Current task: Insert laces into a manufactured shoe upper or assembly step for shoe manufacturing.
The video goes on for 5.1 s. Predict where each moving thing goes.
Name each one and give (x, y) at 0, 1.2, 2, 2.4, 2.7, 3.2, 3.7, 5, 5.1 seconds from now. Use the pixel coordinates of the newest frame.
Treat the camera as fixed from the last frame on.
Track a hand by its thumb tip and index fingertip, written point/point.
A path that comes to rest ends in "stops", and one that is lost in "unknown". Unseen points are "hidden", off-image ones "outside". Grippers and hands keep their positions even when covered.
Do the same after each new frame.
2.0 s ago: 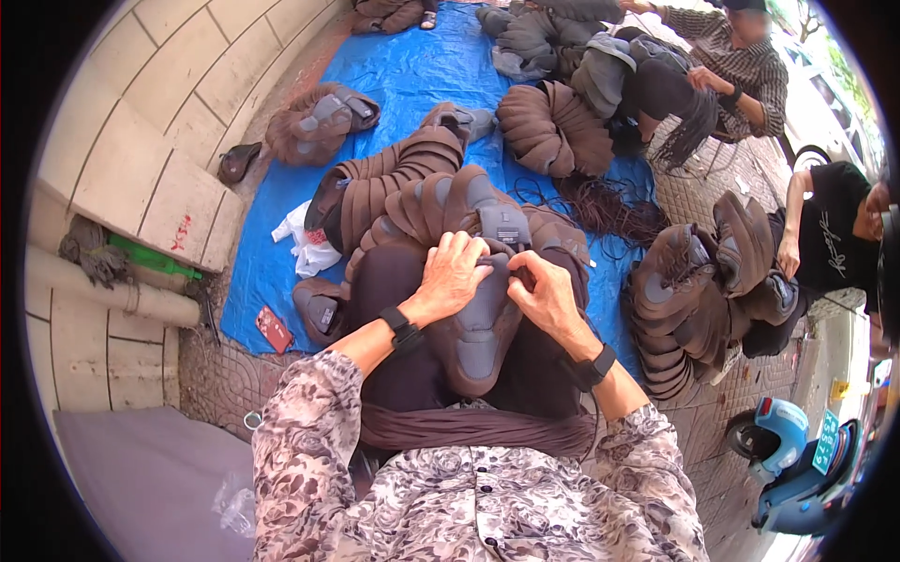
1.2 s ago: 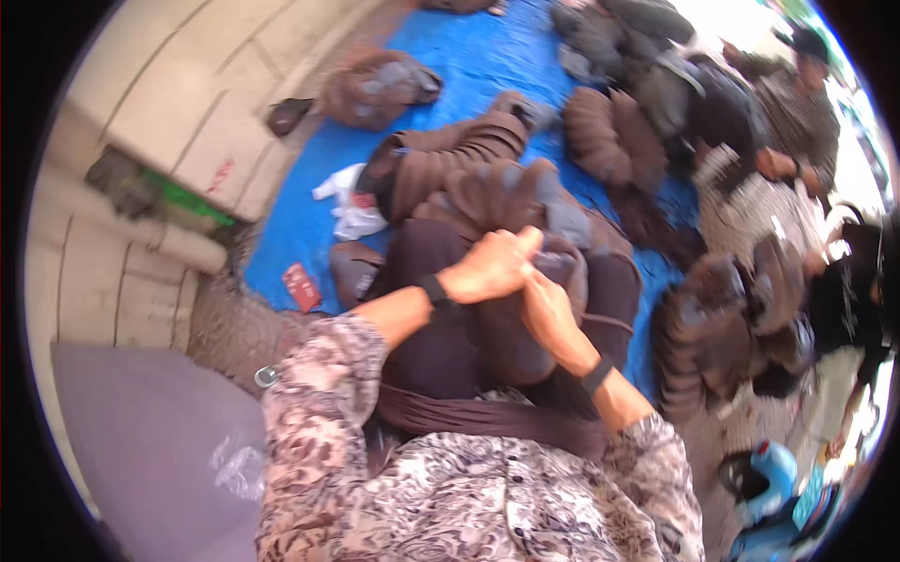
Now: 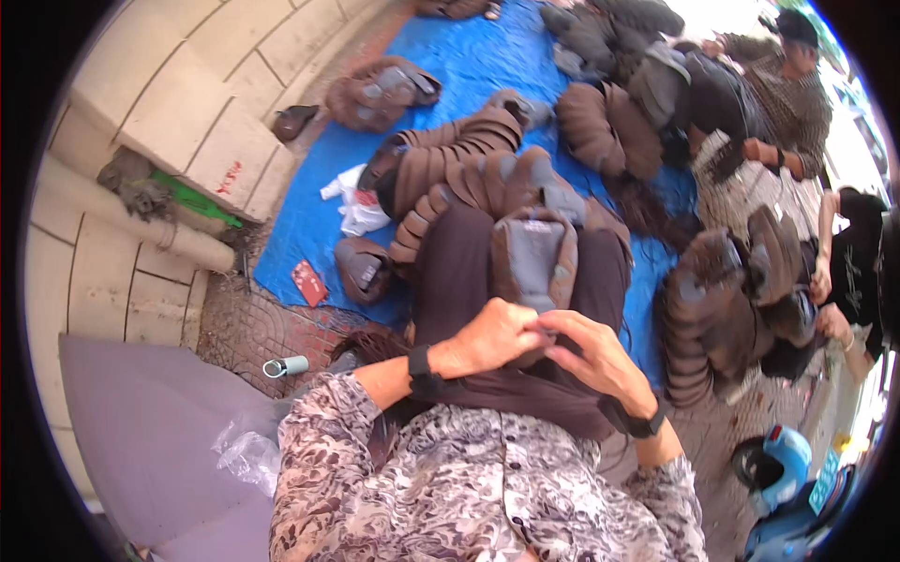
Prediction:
brown shoelace: (543, 332) (552, 285) (602, 330) (633, 358) (662, 386) (541, 304) (542, 296) stops
left hand: (545, 339)/(537, 333) (534, 272)/(533, 234) unknown
right hand: (559, 346)/(552, 316) (559, 297)/(562, 291) unknown

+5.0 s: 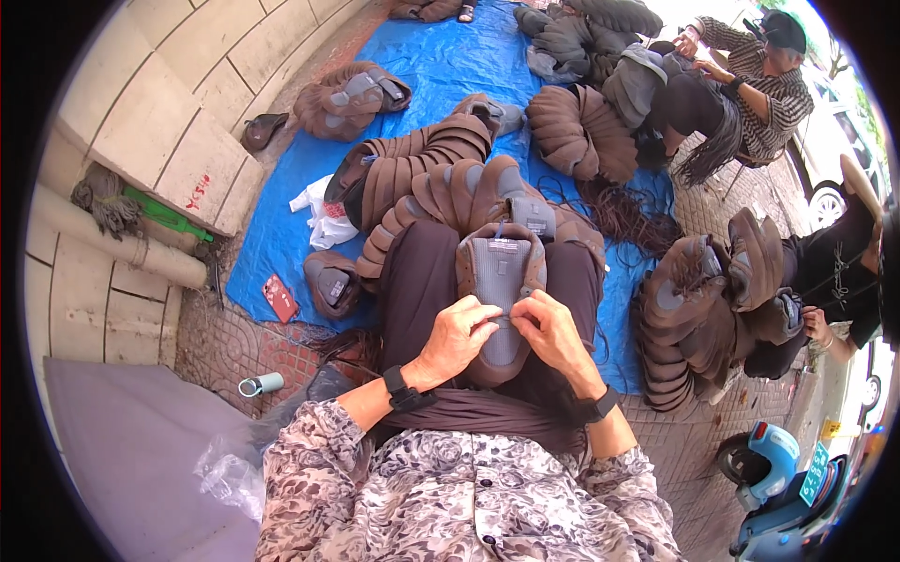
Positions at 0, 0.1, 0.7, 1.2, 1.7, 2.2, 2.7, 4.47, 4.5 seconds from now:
left hand: (494, 326)/(499, 311) (494, 325)/(499, 309) (495, 328)/(500, 311) (492, 331)/(499, 315) (488, 326)/(491, 308) (485, 312)/(481, 304) (490, 324)/(489, 309) (351, 306)/(349, 309) (332, 308)/(331, 311)
right hand: (515, 320)/(517, 316) (514, 319)/(515, 314) (516, 319)/(520, 315) (514, 318)/(517, 313) (510, 321)/(511, 313) (514, 315)/(514, 310) (509, 321)/(509, 313) (683, 371)/(682, 378) (692, 373)/(691, 380)

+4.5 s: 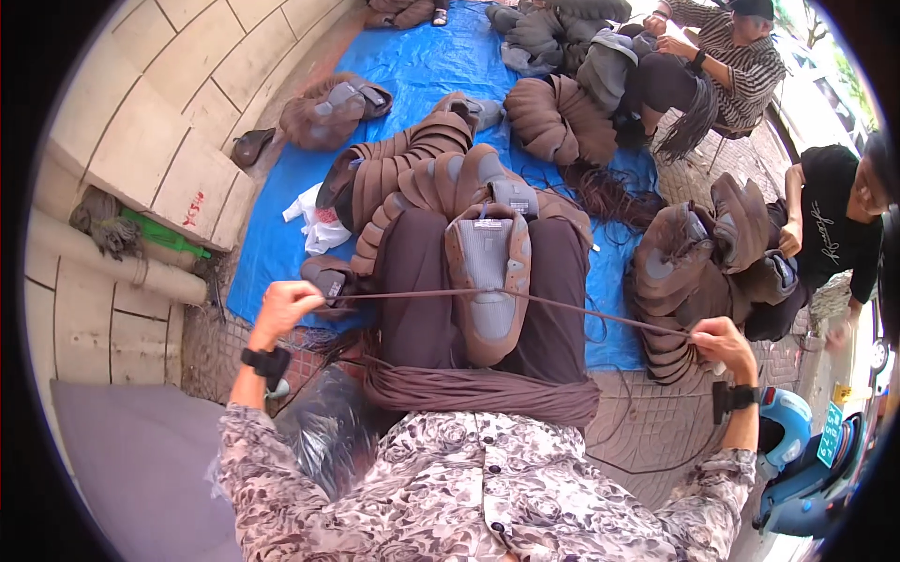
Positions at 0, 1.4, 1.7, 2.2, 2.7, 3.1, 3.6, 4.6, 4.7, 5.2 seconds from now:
brown shoelace: (488, 291) (487, 287) (491, 286) (510, 288) (501, 296) (493, 293) (479, 289) (458, 289) stops
left hand: (330, 302)/(329, 306) (236, 276)/(236, 264) (444, 261)/(449, 258) (508, 263)/(509, 269) (505, 279)/(504, 284) (504, 275)/(506, 276) (465, 291)/(463, 291) (459, 305)/(454, 291) (460, 304)/(458, 275) (455, 304)/(454, 276)
right hand: (689, 336)/(689, 344) (686, 314)/(690, 295) (539, 279)/(536, 276) (525, 289)/(526, 290) (513, 294)/(514, 296) (508, 291)/(509, 292) (484, 277)/(477, 266) (470, 292)/(463, 285) stops

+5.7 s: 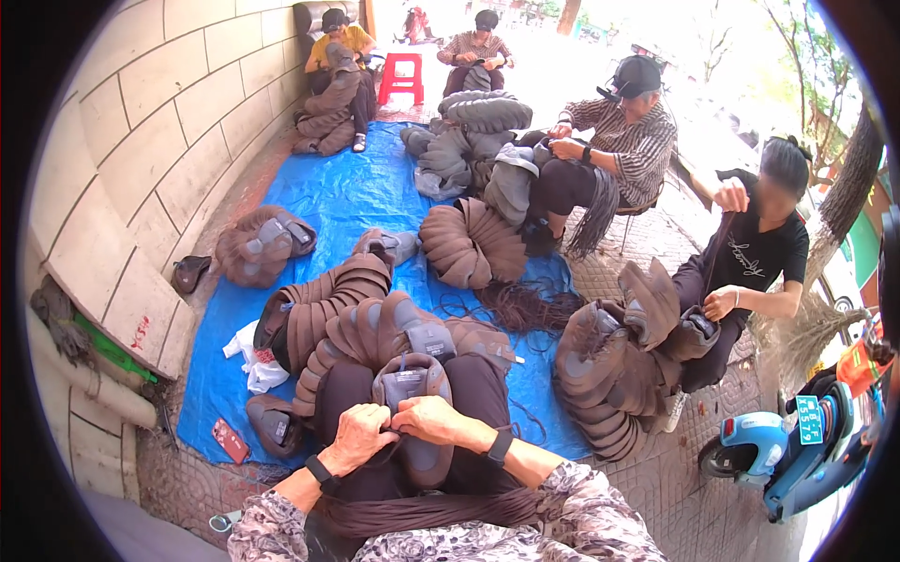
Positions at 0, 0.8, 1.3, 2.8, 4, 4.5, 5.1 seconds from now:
brown shoelace: (390, 424) (432, 424) (436, 423) (419, 424) (385, 377) stops
left hand: (395, 437)/(384, 426) (419, 393)/(419, 390) (430, 421)/(429, 415) (422, 433)/(421, 407) (377, 364)/(383, 358) (375, 366)/(371, 348) (375, 368)/(376, 354)
right hand: (404, 431)/(398, 426) (438, 375)/(431, 344) (449, 425)/(441, 403) (415, 430)/(413, 420) (388, 371)/(384, 372) (390, 377)/(386, 380) (390, 380)/(380, 383)

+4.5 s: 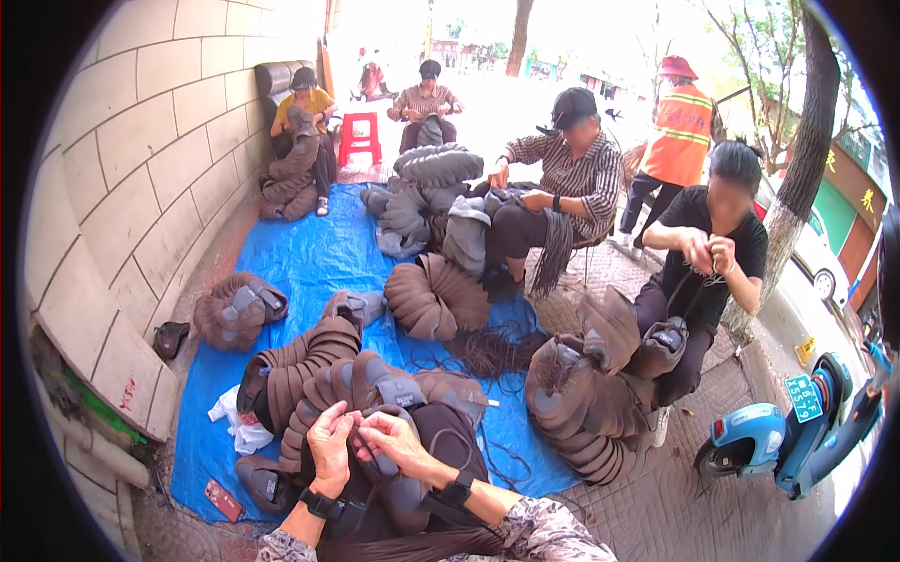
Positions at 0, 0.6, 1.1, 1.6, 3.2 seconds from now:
left hand: (347, 418)/(343, 402) (348, 419)/(347, 407) (353, 423)/(352, 413) (353, 424)/(357, 419) (357, 418)/(363, 410)

